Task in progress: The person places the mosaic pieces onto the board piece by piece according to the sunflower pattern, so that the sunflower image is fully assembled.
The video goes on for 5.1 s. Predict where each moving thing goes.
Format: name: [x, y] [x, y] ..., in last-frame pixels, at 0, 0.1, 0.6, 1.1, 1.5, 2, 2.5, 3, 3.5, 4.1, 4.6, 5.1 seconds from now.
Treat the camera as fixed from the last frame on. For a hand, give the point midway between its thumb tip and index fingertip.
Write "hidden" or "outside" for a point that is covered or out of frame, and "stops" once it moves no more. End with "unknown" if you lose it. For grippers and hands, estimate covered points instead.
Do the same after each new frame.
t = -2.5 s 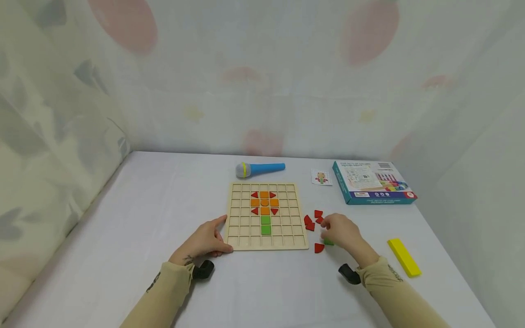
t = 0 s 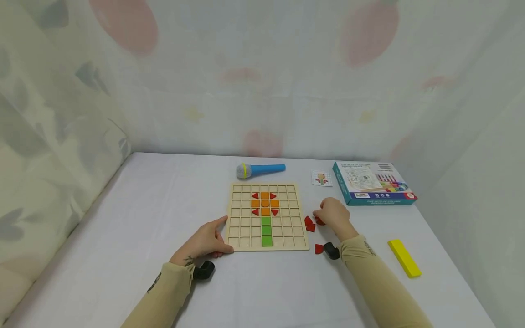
red quarter-circle tile: [317, 214] [317, 214] [318, 211] [294, 199] [275, 217] stops
red quarter-circle tile: [320, 222] [320, 222] [320, 222] [320, 222] [320, 222] [320, 222] [320, 222] [321, 222] [321, 219] [291, 214] [286, 220] [286, 221]
right hand: [313, 214] [314, 218] [314, 216] [282, 203] [269, 219] [268, 222] [273, 211] [315, 219] [317, 223] [285, 211] [277, 221] [289, 214]

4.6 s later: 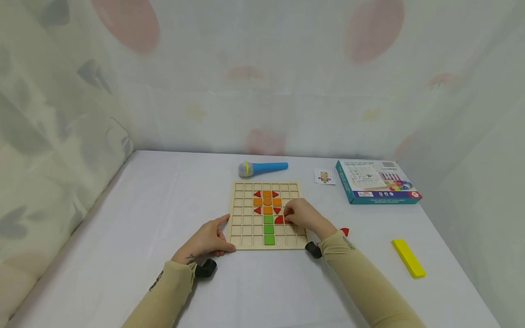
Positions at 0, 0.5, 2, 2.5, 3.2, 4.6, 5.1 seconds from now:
red quarter-circle tile: hidden hidden [291, 213] [279, 228] stops
red quarter-circle tile: [311, 220] [311, 220] [311, 220] [311, 220] [311, 220] [284, 199] [259, 216]
right hand: [279, 220] [292, 213] [283, 211] [275, 226] [273, 228] [277, 199] [250, 214]

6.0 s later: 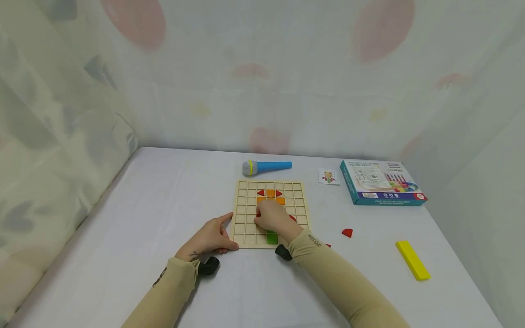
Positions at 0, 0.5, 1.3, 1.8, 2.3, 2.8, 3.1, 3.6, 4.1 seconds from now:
red quarter-circle tile: [348, 232] [348, 232] [348, 232] [347, 232] [274, 205] [251, 218] stops
right hand: [251, 222] [252, 222] [332, 217] [342, 236] [270, 206] [245, 217] [244, 219] [259, 206] [317, 239]

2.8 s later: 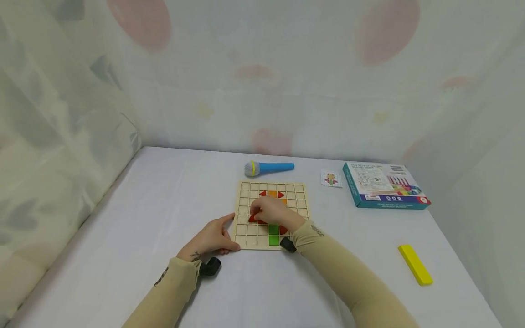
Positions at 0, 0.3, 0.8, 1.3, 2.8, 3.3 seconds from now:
red quarter-circle tile: hidden hidden hidden [327, 250] [263, 228] [263, 228]
right hand: [247, 218] [246, 220] [262, 207] [319, 241] [256, 229] [257, 230]

